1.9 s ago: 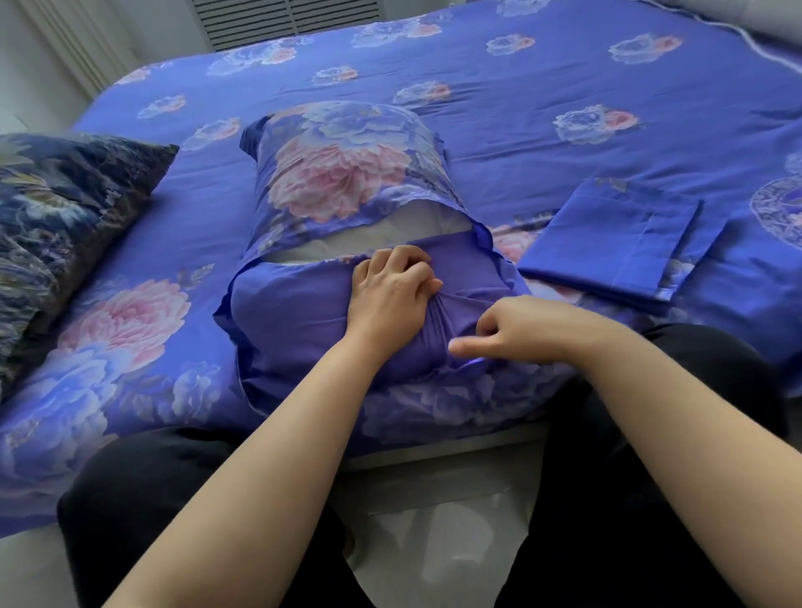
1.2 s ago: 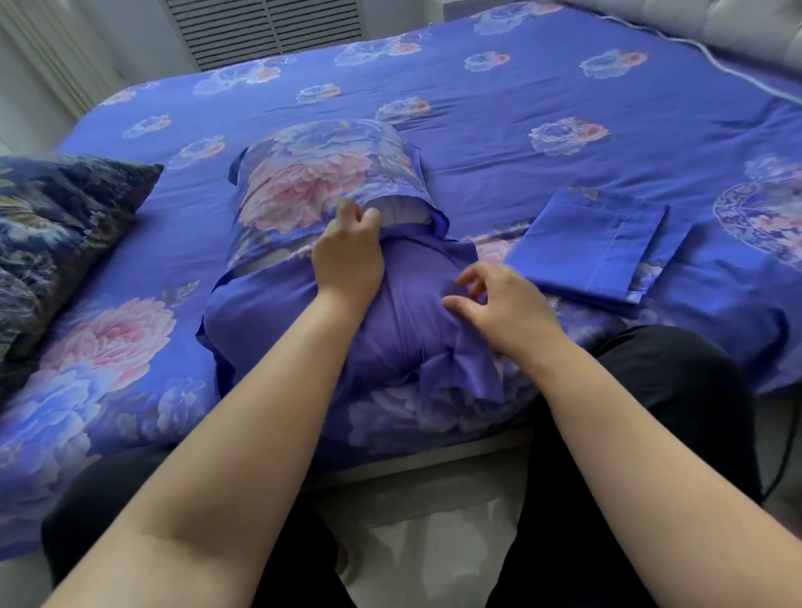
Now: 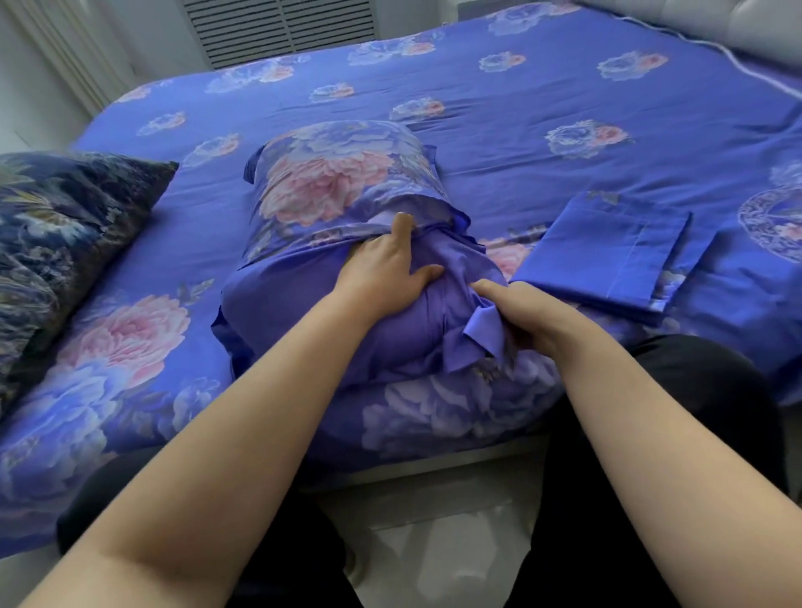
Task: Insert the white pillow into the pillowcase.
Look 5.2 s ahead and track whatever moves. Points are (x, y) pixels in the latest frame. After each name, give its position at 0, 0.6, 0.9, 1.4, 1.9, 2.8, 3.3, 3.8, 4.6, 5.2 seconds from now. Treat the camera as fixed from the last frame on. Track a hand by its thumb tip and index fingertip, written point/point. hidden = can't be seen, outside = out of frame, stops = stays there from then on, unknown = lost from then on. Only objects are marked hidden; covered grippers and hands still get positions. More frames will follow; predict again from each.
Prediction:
purple floral pillowcase: (351, 238) (380, 239) (377, 237) (377, 230) (379, 231) (381, 228) (382, 229) (372, 232) (349, 289) (341, 276)
white pillow: (382, 221) (427, 199) (427, 194) (430, 188) (434, 195) (418, 230) (406, 233) (419, 218) (399, 217) (374, 237)
left hand: (436, 265)/(404, 229) (361, 343)/(326, 312) (347, 349)/(322, 337) (318, 311)/(318, 311) (348, 281)/(334, 281) (350, 319)/(341, 328) (382, 371)/(367, 322) (332, 351)/(347, 347) (265, 366)/(278, 355) (265, 406)/(271, 409)
right hand: (466, 288)/(476, 313) (410, 310)/(403, 292) (377, 347)/(365, 318) (355, 280)/(377, 280) (386, 290)/(392, 279) (382, 281)/(383, 284) (364, 279)/(375, 284) (330, 277)/(376, 287) (275, 249)/(290, 255) (303, 244)/(317, 238)

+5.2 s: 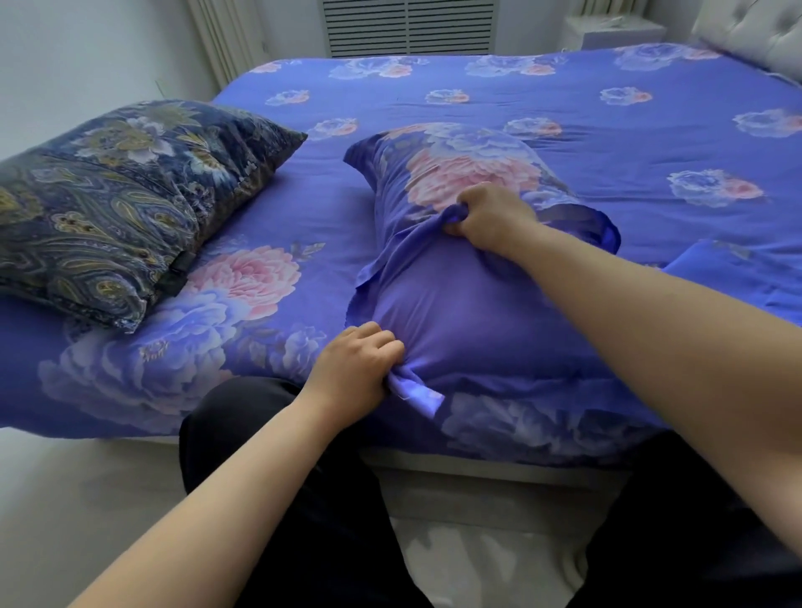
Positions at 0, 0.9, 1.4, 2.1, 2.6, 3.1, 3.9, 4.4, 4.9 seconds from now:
purple floral pillowcase: (476, 263) (483, 228) (474, 252) (480, 268) (497, 278) (476, 278) (468, 275) (474, 276) (480, 274)
white pillow: (521, 234) (478, 253) (497, 233) (489, 245) (471, 240) (450, 234) hidden hidden hidden
left hand: (383, 364)/(386, 368) (488, 339)/(469, 278) (401, 242)/(399, 240) (392, 285)/(385, 298) (487, 272)/(478, 249) (414, 261)/(405, 258) (429, 235)/(432, 228) (437, 240)/(430, 233) (383, 232)/(390, 227)
right hand: (442, 228)/(457, 225) (508, 339)/(498, 316) (517, 250)/(528, 243) (572, 275)/(571, 280) (524, 237)/(541, 242) (547, 264)/(543, 253) (480, 223)/(470, 213) (493, 254)/(502, 251) (543, 237)/(544, 225)

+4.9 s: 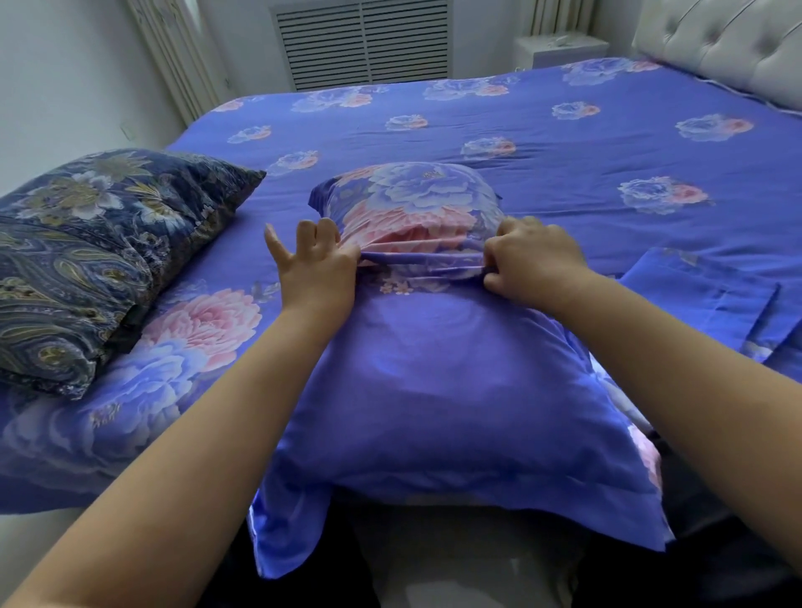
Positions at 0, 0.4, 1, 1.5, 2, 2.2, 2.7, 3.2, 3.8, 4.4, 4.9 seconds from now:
purple floral pillowcase: (432, 307) (425, 310) (421, 318) (419, 312) (428, 312) (430, 314) (426, 307) (425, 309) (427, 308) (420, 318) (438, 318)
left hand: (332, 273)/(339, 268) (353, 273)/(355, 268) (380, 282)/(369, 277) (325, 307)/(329, 308) (337, 304)/(343, 292) (330, 330)/(338, 317) (303, 315)/(301, 316) (304, 310)/(306, 310) (352, 273)/(348, 265) (374, 283)/(370, 281) (326, 315)/(328, 283)
right hand: (489, 267)/(490, 254) (431, 289)/(429, 270) (408, 293)/(412, 281) (487, 310)/(472, 285) (537, 284)/(532, 278) (540, 312)/(533, 303) (550, 285)/(559, 287) (515, 274)/(530, 262) (488, 245)/(486, 226) (425, 281)/(457, 239) (562, 317)/(568, 314)

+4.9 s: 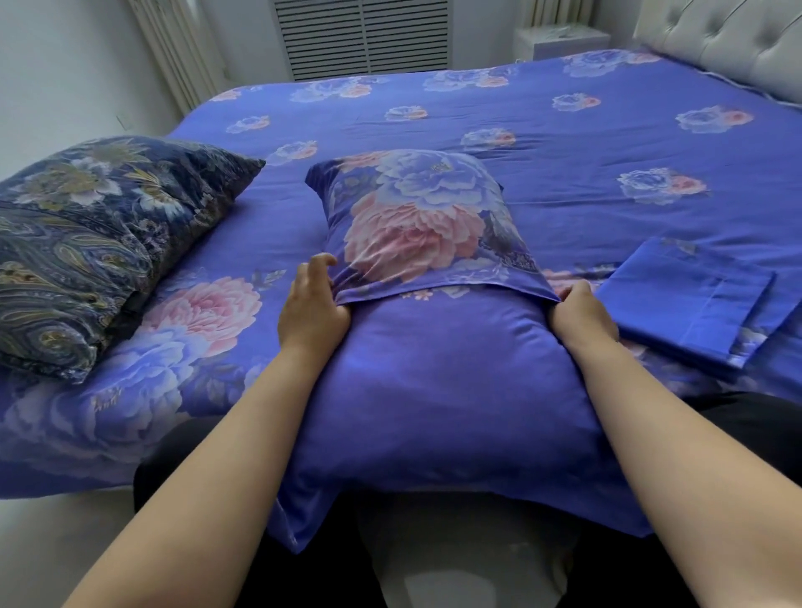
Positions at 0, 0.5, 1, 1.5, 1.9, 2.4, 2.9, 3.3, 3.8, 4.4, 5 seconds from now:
purple floral pillowcase: (439, 303) (430, 305) (434, 302) (433, 314) (434, 306) (393, 270) (447, 244) (457, 268) (453, 279) (461, 291) (457, 281)
left hand: (328, 300)/(329, 268) (288, 317)/(289, 319) (337, 283)/(340, 289) (431, 260)/(427, 235) (351, 310)/(306, 335) (336, 203)/(335, 199) (519, 275)/(511, 272) (451, 310)/(423, 271) (454, 422)/(468, 389) (468, 451)/(476, 455) (416, 365)/(347, 306)
right hand: (561, 304)/(567, 301) (573, 295)/(571, 285) (547, 262)/(542, 263) (440, 265)/(436, 240) (564, 304)/(563, 287) (453, 268)/(472, 238) (551, 235)/(549, 229) (474, 297)/(510, 265) (486, 320)/(494, 294) (541, 364)/(569, 335) (509, 307)/(573, 288)

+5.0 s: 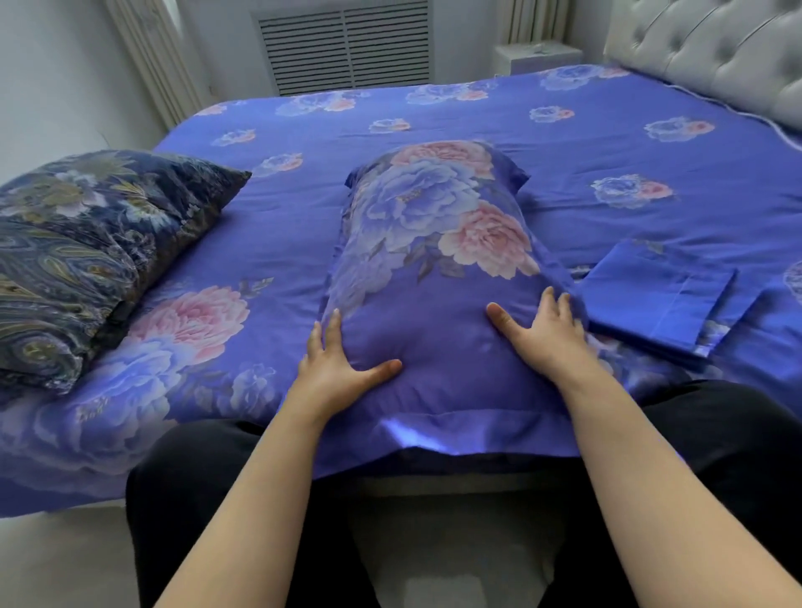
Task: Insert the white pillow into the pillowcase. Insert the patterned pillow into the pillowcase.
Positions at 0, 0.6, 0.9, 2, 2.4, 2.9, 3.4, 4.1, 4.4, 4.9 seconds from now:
purple floral pillowcase: (439, 282) (474, 211) (576, 81) (594, 112) stops
purple floral pillowcase: (662, 298) (662, 298) (662, 298) (478, 330) (473, 332) (474, 329) (479, 321) (461, 295) (420, 258) (419, 280)
left hand: (400, 363)/(333, 310) (408, 273)/(416, 198) (479, 125)/(492, 51) (419, 296)/(403, 285) (399, 317)/(392, 315) (392, 325)/(388, 327) (405, 315)/(398, 316) (378, 234)/(390, 232) (370, 200)/(356, 230) (334, 260)/(349, 258)
right hand: (488, 306)/(549, 287) (548, 206)/(552, 216) (652, 112)/(685, 117) (462, 323)/(466, 333) (434, 313)/(425, 301) (419, 317)/(416, 302) (421, 319)/(402, 303) (414, 283)/(455, 282) (474, 213)/(469, 221) (457, 228)/(463, 252)

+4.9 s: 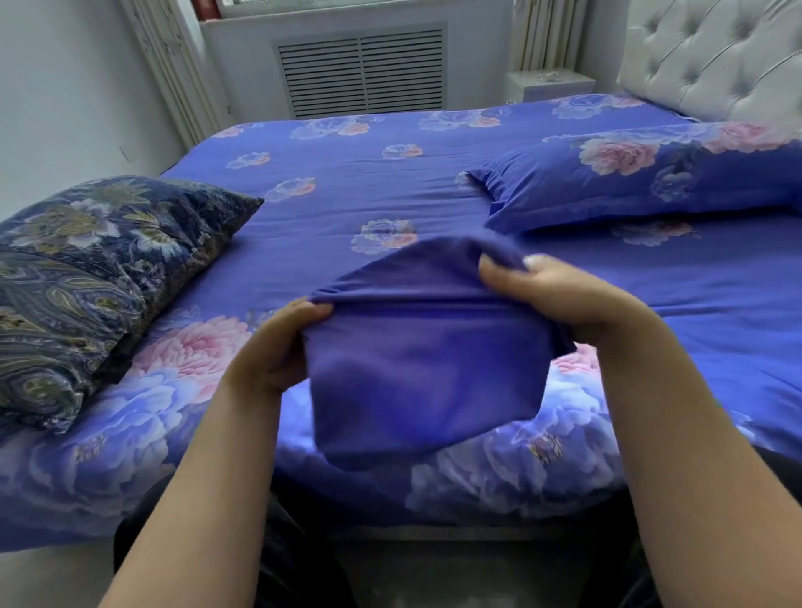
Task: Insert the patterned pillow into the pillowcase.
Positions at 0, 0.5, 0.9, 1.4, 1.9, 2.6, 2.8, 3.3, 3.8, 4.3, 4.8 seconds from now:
purple floral pillowcase: (432, 351) (438, 309) (409, 249) (408, 377) (407, 381) (411, 339) (410, 339) (427, 388) (416, 407) (408, 406) (341, 398)
left hand: (343, 320)/(359, 317) (303, 316)/(299, 316) (256, 248)/(263, 225) (321, 400)/(294, 405) (319, 358)/(298, 352) (327, 332)/(320, 342) (364, 346)/(346, 369) (399, 387)/(401, 395) (252, 319)/(267, 308) (391, 328)/(402, 319) (303, 257)/(300, 258)
right hand: (472, 288)/(478, 309) (559, 240)/(559, 241) (566, 270)/(545, 244) (460, 335)/(483, 381) (468, 309)/(487, 318) (432, 375)/(448, 338) (456, 383)/(454, 384) (381, 313)/(379, 351) (431, 390)/(455, 376) (406, 302)/(426, 357) (406, 352)/(407, 348)

